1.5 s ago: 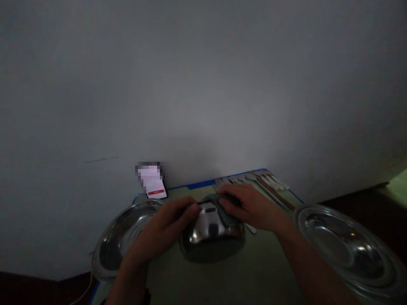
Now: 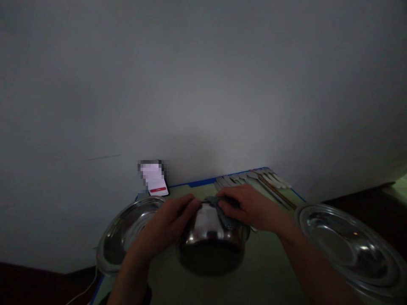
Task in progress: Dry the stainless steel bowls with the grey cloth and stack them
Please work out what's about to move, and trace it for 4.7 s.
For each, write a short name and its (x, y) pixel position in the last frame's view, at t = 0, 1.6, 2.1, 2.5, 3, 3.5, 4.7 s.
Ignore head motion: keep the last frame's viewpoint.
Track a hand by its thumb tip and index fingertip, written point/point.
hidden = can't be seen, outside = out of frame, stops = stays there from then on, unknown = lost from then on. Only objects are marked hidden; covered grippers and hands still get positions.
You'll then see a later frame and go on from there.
small stainless steel bowl: (212, 237) (212, 209) (213, 212) (214, 205) (213, 206) (212, 198) (214, 221)
grey cloth: (223, 213) (239, 182) (237, 184) (242, 182) (243, 181) (247, 181) (228, 199)
left hand: (199, 203)/(196, 218) (177, 188)/(182, 202) (186, 193)/(190, 209) (180, 190)/(187, 204) (176, 188)/(185, 203) unknown
right hand: (219, 204)/(217, 207) (233, 173)/(227, 181) (230, 179)/(224, 186) (235, 174)/(229, 181) (236, 172)/(231, 180) (243, 167)/(237, 174) (224, 184)/(222, 192)

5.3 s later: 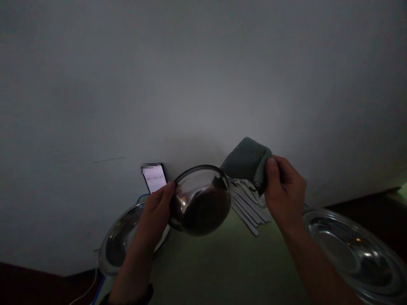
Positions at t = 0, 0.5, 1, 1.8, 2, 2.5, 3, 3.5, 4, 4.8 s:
small stainless steel bowl: (200, 201) (198, 208) (204, 207) (204, 205) (205, 192) (196, 173) (214, 197) (189, 187) (207, 202) (222, 202)
grey cloth: (247, 163) (213, 191) (215, 186) (216, 183) (234, 177) (216, 188) (216, 189) (201, 199) (212, 195) (236, 182)
left hand: (177, 181)/(182, 201) (166, 181)/(188, 195) (184, 184)/(184, 208) (186, 185)/(191, 207) (171, 183)/(179, 201) (172, 185)/(188, 177) (198, 197)/(201, 220) (162, 183)/(178, 194) (184, 184)/(191, 208) (207, 201)/(200, 236)
right hand: (266, 160)/(254, 164) (204, 206)/(198, 181) (213, 204)/(202, 183) (207, 214)/(194, 191) (239, 182)/(232, 162) (207, 207)/(214, 185) (217, 197)/(208, 173) (204, 217)/(197, 189) (207, 211)/(200, 181) (239, 179)/(231, 168)

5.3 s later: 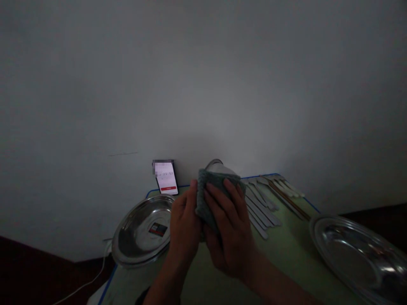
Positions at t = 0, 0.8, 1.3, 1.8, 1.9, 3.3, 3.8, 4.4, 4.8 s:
small stainless steel bowl: (219, 195) (197, 187) (216, 183) (222, 199) (217, 189) (206, 178) (213, 182) (214, 179) (217, 190)
grey cloth: (216, 195) (225, 192) (248, 167) (228, 190) (217, 196) (222, 192) (240, 176) (248, 171) (249, 161)
left hand: (200, 180)/(206, 207) (170, 183)/(181, 171) (187, 180)/(196, 174) (202, 192)/(207, 185) (193, 189)/(196, 181) (176, 177)/(190, 175) unknown
right hand: (210, 225)/(205, 194) (218, 209)/(229, 182) (248, 177)/(247, 159) (215, 212)/(208, 187) (205, 223)/(198, 198) (210, 214)/(204, 190) (232, 199)/(239, 168) (245, 185)/(252, 158) (252, 166)/(236, 170)

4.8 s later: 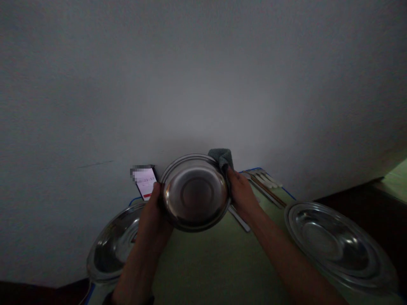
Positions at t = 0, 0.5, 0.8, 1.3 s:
small stainless steel bowl: (195, 192) (202, 204) (207, 212) (223, 214)
grey cloth: (222, 161) (220, 252) (231, 256) (231, 256)
right hand: (226, 166)/(214, 171) (213, 241)/(210, 227) (241, 183)/(221, 190) (243, 204)/(231, 181)

